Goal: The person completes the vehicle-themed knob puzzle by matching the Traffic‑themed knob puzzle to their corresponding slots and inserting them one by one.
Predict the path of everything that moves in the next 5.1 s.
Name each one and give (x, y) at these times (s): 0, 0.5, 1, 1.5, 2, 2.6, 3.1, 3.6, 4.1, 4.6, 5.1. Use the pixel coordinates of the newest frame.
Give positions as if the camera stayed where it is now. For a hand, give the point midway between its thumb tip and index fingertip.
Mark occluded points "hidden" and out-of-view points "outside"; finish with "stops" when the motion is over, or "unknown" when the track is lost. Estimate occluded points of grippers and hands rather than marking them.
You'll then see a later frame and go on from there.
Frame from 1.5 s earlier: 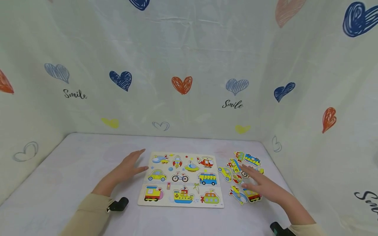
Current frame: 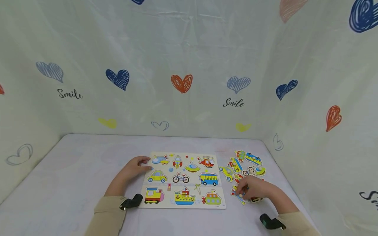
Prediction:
blue and white airplane puzzle piece: (238, 194) (239, 195) (235, 194) (214, 182) (193, 171) (173, 166) (161, 160) (159, 159) stops
right hand: (238, 201) (239, 200) (234, 196) (212, 182) (192, 173) (171, 167) (161, 162) (158, 160) stops

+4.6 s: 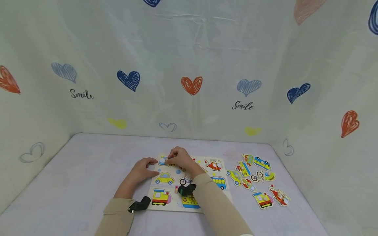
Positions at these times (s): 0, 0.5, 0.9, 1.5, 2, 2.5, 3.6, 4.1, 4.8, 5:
right hand: (164, 162) (164, 162) (164, 162) (164, 162) (163, 160) (174, 158) (227, 171) (244, 178) (247, 187) (247, 186)

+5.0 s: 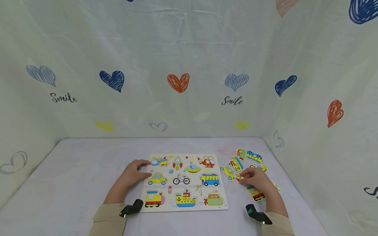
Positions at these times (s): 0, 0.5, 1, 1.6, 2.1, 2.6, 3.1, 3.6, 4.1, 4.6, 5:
red-finned rocket puzzle piece: (240, 178) (240, 178) (239, 177) (238, 175) (232, 172) (225, 169) (210, 170) (190, 168) (178, 163) stops
right hand: (240, 181) (239, 180) (240, 180) (238, 176) (231, 172) (223, 170) (208, 174) (187, 170) (177, 165) (175, 165) (174, 166)

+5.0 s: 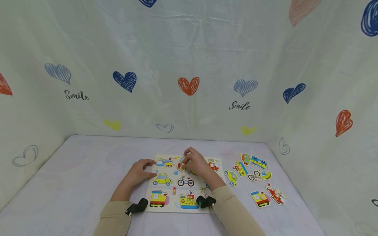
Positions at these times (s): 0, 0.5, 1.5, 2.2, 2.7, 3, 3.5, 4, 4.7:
right hand: (179, 167) (179, 167) (180, 166) (204, 169) (225, 169) (244, 168) (261, 170) (266, 173) (267, 175)

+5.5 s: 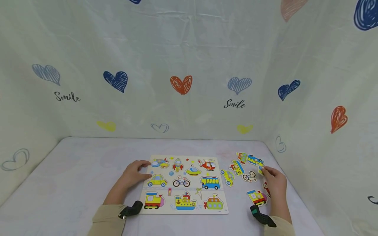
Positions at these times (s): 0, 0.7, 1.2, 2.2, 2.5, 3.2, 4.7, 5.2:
yellow and blue UFO puzzle piece: (261, 170) (238, 164) (225, 165) (194, 168) stops
right hand: (264, 169) (237, 164) (225, 166) (194, 169) (192, 171) stops

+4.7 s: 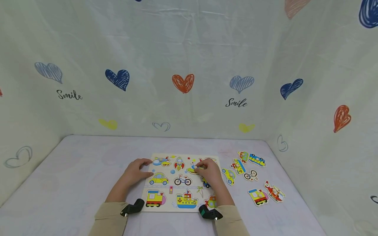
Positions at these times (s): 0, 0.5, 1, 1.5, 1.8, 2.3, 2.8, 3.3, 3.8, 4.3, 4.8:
red helicopter puzzle piece: (274, 191) (274, 191) (274, 191) (274, 191) (274, 191) (274, 191) (274, 191) (274, 192) (274, 192) (274, 191) (261, 182)
right hand: (193, 170) (193, 170) (204, 165) (219, 163) (235, 169) (257, 180) (272, 190) (273, 193) (273, 192) (273, 192) (261, 183)

